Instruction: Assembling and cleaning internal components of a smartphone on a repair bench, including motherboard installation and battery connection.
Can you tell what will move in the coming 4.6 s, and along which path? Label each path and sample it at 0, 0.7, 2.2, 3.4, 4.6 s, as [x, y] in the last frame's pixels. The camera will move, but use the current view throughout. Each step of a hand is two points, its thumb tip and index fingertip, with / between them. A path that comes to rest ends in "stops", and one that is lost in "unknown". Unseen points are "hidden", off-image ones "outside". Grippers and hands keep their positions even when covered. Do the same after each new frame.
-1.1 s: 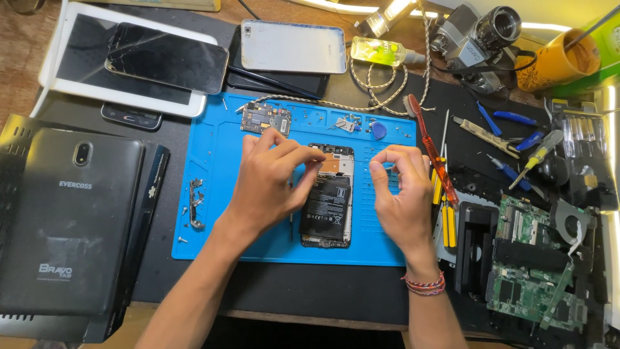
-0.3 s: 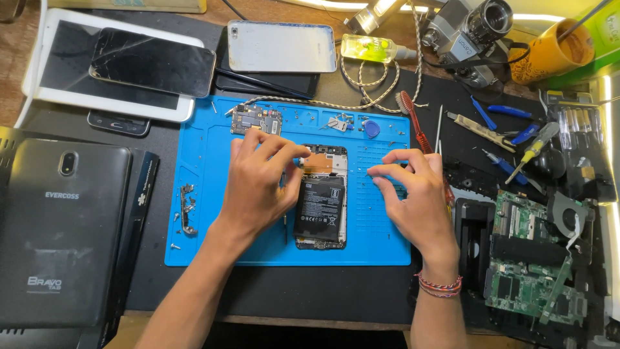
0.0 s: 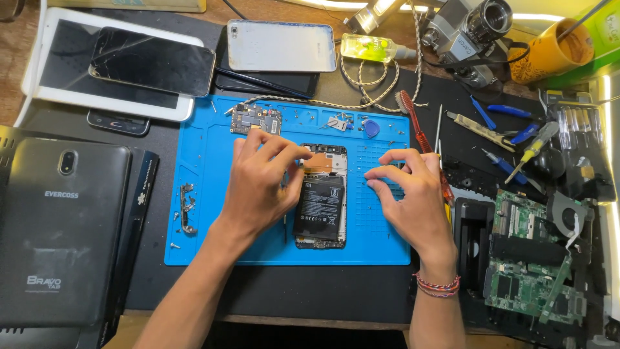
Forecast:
left hand: [291, 160]/[309, 158] [292, 159]/[308, 156] [273, 149]/[293, 149] [261, 153]/[275, 152] [240, 146]/[259, 143]
right hand: [370, 179]/[367, 178] [373, 180]/[370, 177] [371, 176]/[370, 177] [364, 179]/[366, 176] [357, 196]/[356, 190]

